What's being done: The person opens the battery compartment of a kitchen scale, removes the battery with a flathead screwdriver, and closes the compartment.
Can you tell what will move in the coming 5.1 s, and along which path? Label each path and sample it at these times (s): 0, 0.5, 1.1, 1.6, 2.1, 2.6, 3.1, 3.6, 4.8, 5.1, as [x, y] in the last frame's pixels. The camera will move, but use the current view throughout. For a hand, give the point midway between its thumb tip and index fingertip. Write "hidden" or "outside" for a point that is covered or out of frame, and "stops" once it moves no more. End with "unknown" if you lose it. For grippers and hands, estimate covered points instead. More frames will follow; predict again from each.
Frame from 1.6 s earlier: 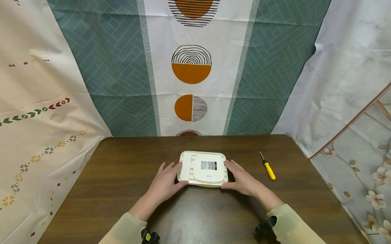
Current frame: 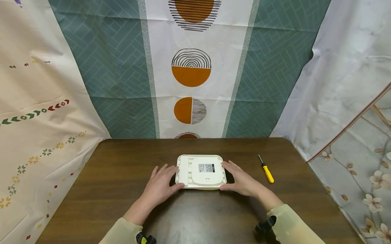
left hand: [179, 177] [183, 169] [183, 170] [184, 171] [185, 173] unknown
right hand: [219, 175] [218, 170] [216, 172] [212, 173] [209, 175] [209, 178] stops

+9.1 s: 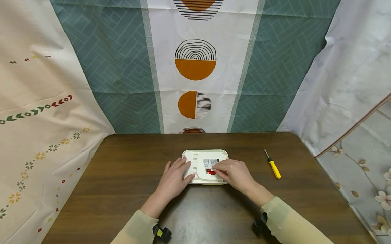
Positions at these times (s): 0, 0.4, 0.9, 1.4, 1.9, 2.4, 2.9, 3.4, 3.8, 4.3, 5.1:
small white battery cover: [211, 168] [211, 168] [215, 166] [224, 162] [232, 158] [241, 153] [247, 151] [252, 151] stops
right hand: [211, 172] [212, 171] [217, 168] [225, 164] [233, 160] [243, 155] [250, 153] [254, 152] stops

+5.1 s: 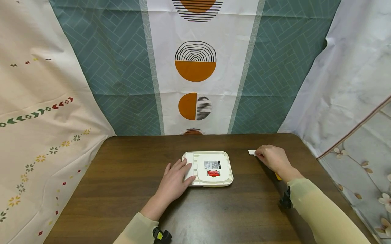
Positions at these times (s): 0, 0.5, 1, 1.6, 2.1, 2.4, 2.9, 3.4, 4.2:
yellow-handled screwdriver: [278, 176] [278, 176] [278, 176] [278, 176] [271, 168] [271, 168] [271, 163] [260, 160] [239, 167]
right hand: [255, 156] [257, 155] [264, 157] [269, 162] [273, 166] [276, 168] [275, 162] [264, 158] [243, 165]

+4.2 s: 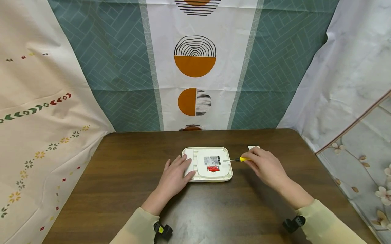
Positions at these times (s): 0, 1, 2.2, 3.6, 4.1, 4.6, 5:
yellow-handled screwdriver: [244, 159] [232, 160] [232, 159] [238, 163] [236, 163] [237, 163] [234, 162]
right hand: [242, 161] [234, 162] [233, 161] [236, 165] stops

